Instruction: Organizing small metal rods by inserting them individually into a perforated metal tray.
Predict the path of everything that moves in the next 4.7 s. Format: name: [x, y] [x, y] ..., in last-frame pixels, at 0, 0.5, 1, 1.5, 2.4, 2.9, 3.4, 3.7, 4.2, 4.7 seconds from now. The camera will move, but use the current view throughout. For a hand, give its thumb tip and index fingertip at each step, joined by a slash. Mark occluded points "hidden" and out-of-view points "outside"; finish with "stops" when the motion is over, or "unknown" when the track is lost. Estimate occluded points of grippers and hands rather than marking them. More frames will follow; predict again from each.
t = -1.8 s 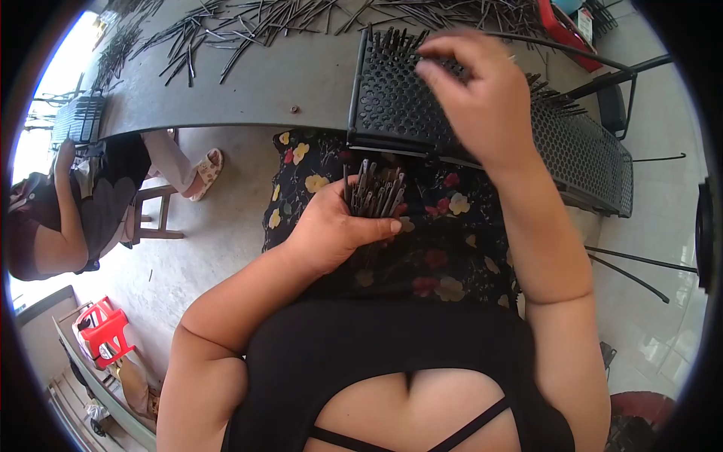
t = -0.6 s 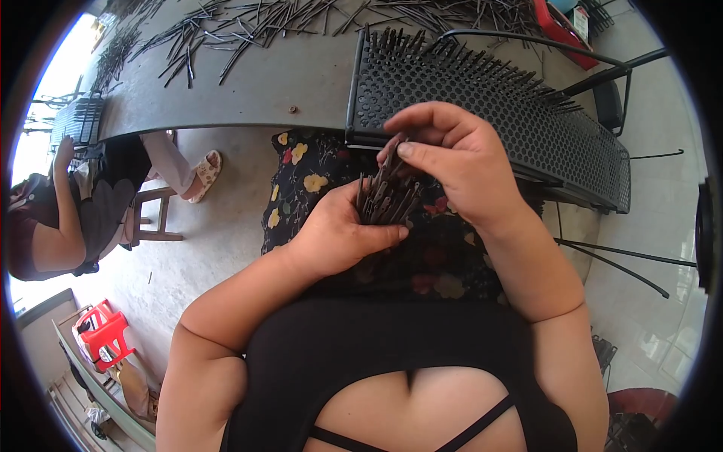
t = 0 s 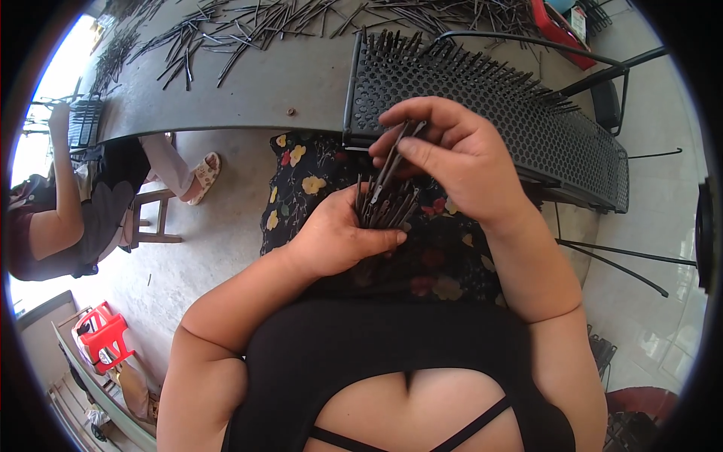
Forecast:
small bunch of dark metal rods: [394, 160] [412, 141] [443, 120] [472, 46] [447, 38] [451, 33] [451, 34] [448, 37] [446, 37] hidden
left hand: [399, 238]/[400, 208] [402, 238]/[393, 212] [409, 233]/[393, 220] [403, 233]/[395, 220] [402, 229]/[389, 219] [402, 228]/[394, 214] [402, 228]/[394, 214] unknown
right hand: [404, 145]/[386, 120] [429, 110]/[421, 95] [458, 90]/[455, 80] [492, 38]/[485, 28] [460, 31]/[455, 13] [454, 29]/[451, 12] [454, 32]/[450, 15] [463, 31]/[452, 11] [474, 32]/[465, 6] [454, 43]/[441, 10]

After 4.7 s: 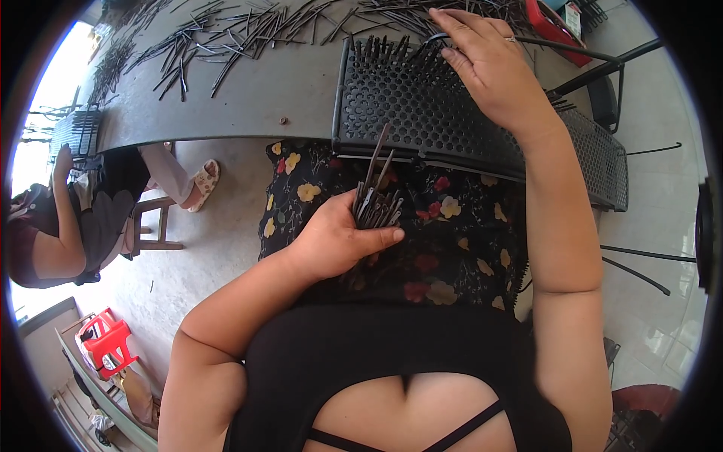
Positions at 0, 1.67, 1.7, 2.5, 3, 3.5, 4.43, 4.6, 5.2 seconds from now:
large bundle of dark metal rods: [375, 209] [386, 199] [385, 197] [378, 174] [373, 158] [402, 151] [377, 156] stops
small bunch of dark metal rods: hidden hidden hidden hidden hidden [445, 149] [513, 71] [512, 69] [486, 52]
left hand: [397, 234]/[384, 221] [412, 224]/[405, 210] [410, 221]/[404, 208] [397, 250]/[415, 218] [403, 186]/[402, 178] [431, 180]/[430, 166] [406, 186]/[404, 177] stops
right hand: [444, 46]/[429, 12] [475, 52]/[473, 39] [473, 52]/[471, 40] [362, 248]/[347, 217] [473, 127]/[488, 97] [448, 153]/[455, 128] [527, 69]/[527, 57] [530, 67]/[530, 56] [489, 56]/[486, 40]

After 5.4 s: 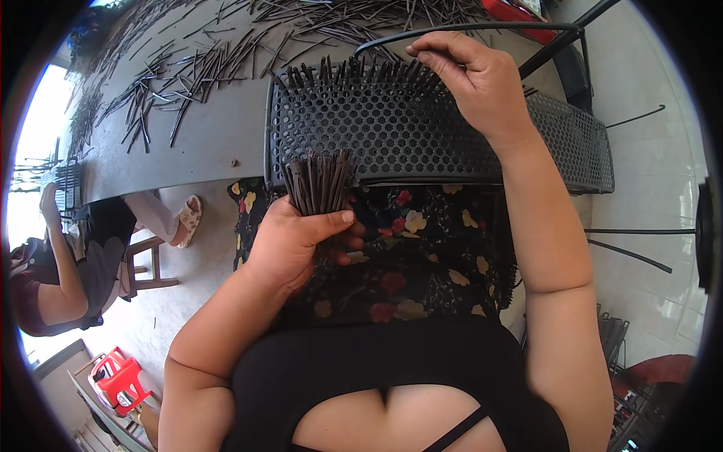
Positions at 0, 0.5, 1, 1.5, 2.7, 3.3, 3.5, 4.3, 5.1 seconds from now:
large bundle of dark metal rods: [319, 186] [324, 187] [334, 194] [331, 199] [328, 197] [321, 192] [322, 193] [340, 207] [331, 204]
small bunch of dark metal rods: hidden hidden [376, 185] [370, 192] [458, 71] [452, 63] [459, 71] hidden hidden
small bunch of dark metal rods: hidden hidden hidden hidden hidden hidden hidden [387, 172] [497, 86]
left hand: [349, 215]/[349, 207] [353, 214]/[353, 208] [375, 225]/[377, 199] [365, 234]/[367, 205] [343, 222]/[367, 203] [349, 211]/[352, 206] [351, 215]/[352, 207] [374, 226]/[376, 215] [366, 231]/[363, 219]
right hand: [425, 56]/[416, 38] [434, 68]/[428, 52] [379, 182]/[381, 150] [387, 169]/[385, 151] [475, 60]/[473, 49] [462, 55]/[456, 44] [458, 66]/[453, 54] [381, 187]/[380, 131] [513, 90]/[521, 80]

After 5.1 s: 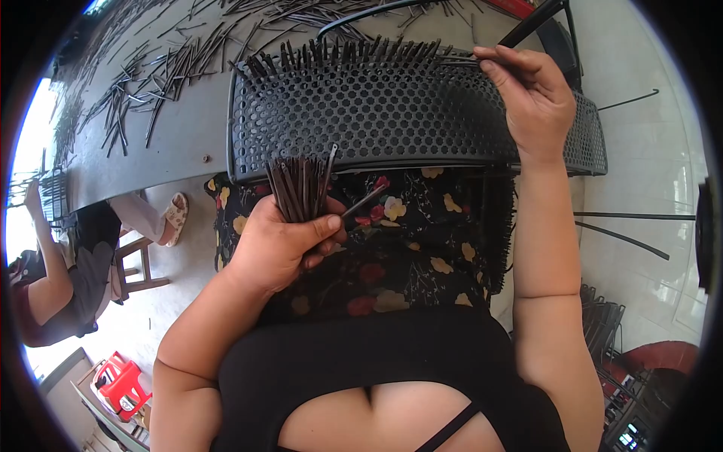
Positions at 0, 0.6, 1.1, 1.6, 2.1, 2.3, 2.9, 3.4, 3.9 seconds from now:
large bundle of dark metal rods: [299, 194] [303, 187] [299, 186] [293, 187] [285, 185] [292, 174] [337, 199] [324, 197] [326, 194]
small bunch of dark metal rods: [472, 60] [460, 66] [459, 66] [450, 45] hidden hidden hidden hidden hidden
left hand: [336, 220]/[334, 208] [339, 212]/[340, 204] [335, 211]/[336, 201] [328, 212]/[325, 202] [328, 202]/[328, 193] [336, 191]/[339, 185] [368, 222]/[376, 211] [356, 218]/[367, 199] [360, 217]/[366, 198]
right hand: [489, 64]/[498, 53] [480, 78]/[485, 69] [484, 76]/[489, 63] [451, 36]/[449, 10] [454, 48]/[448, 29] [404, 141]/[410, 88] [369, 183]/[371, 125] [366, 197]/[362, 164] [366, 196]/[364, 156]

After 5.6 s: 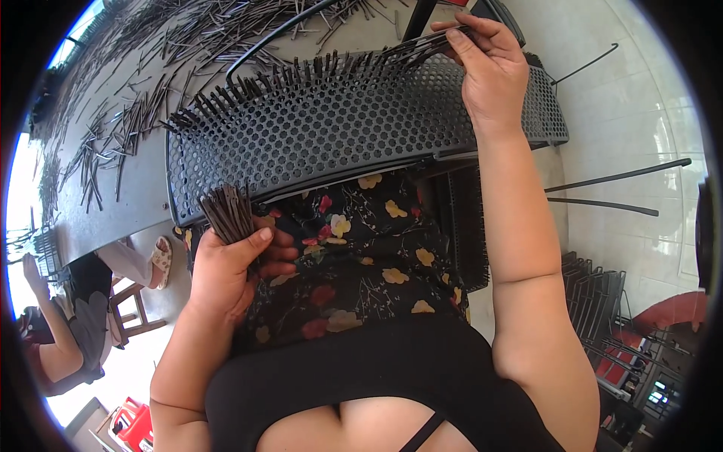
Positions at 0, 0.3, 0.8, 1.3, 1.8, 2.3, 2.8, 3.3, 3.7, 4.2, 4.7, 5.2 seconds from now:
large bundle of dark metal rods: [230, 216] [228, 217] [230, 218] [231, 216] [231, 216] [232, 217] [232, 215] [248, 228] [244, 216] [245, 213] [241, 223] [240, 217]
small bunch of dark metal rods: [420, 45] [415, 47] [420, 52] [395, 53] [390, 52] [407, 46] hidden hidden hidden hidden hidden hidden
thin dark metal rod: hidden hidden hidden hidden hidden hidden hidden [295, 208] [378, 62] [371, 60] hidden hidden
thin dark metal rod: hidden hidden hidden hidden hidden hidden hidden hidden hidden hidden [295, 197] [433, 53]
left hand: [265, 228]/[269, 226] [263, 229]/[267, 226] [266, 230]/[269, 226] [268, 230]/[271, 226] [267, 231]/[271, 227] [268, 232]/[272, 228] [266, 231]/[270, 220] [284, 233]/[294, 219] [276, 230]/[287, 219] [272, 226]/[279, 218] [281, 232]/[287, 221] [268, 230]/[277, 226]
right hand: [458, 33]/[459, 18] [452, 34]/[451, 18] [445, 39]/[446, 25] [408, 45]/[398, 29] [393, 40]/[376, 25] [409, 33]/[399, 24] [414, 49]/[396, 35] [300, 202]/[302, 186] [406, 35]/[411, 22] [380, 47]/[382, 40] [307, 177]/[304, 150] [458, 41]/[464, 31]

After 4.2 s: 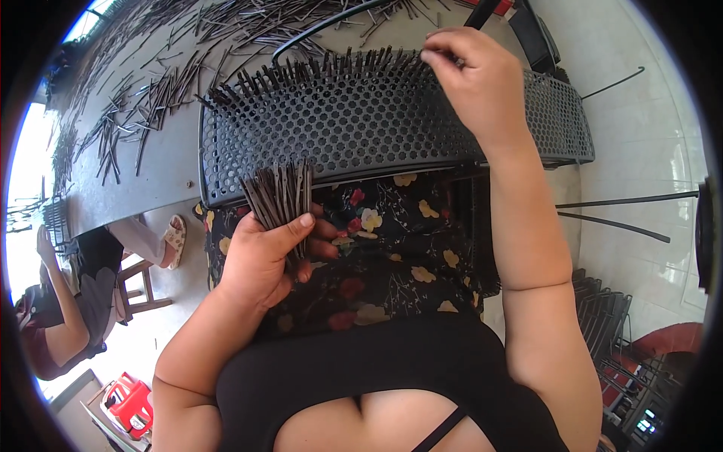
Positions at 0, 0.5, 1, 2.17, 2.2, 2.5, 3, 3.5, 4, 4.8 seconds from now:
large bundle of dark metal rods: [279, 199] [277, 209] [274, 203] [228, 212] [229, 211] [232, 210] [228, 210] [218, 216] [222, 217] [224, 220]
thin dark metal rod: hidden [340, 188] [481, 62] hidden hidden hidden hidden hidden hidden hidden
left hand: [307, 215]/[314, 208] [319, 222]/[324, 211] [303, 218]/[311, 215] [251, 226]/[259, 218] [254, 226]/[262, 218] [253, 217]/[266, 214] [245, 218]/[261, 214] [241, 224]/[255, 207] [245, 227]/[258, 211] [246, 229]/[255, 211]
right hand: [432, 49]/[435, 42] [355, 168]/[354, 142] [506, 53]/[512, 46] [240, 59]/[237, 49] [235, 60]/[232, 51] [214, 73]/[212, 64] [199, 103]/[196, 89] [223, 190]/[216, 172] [227, 193]/[221, 174] [228, 200]/[221, 177]

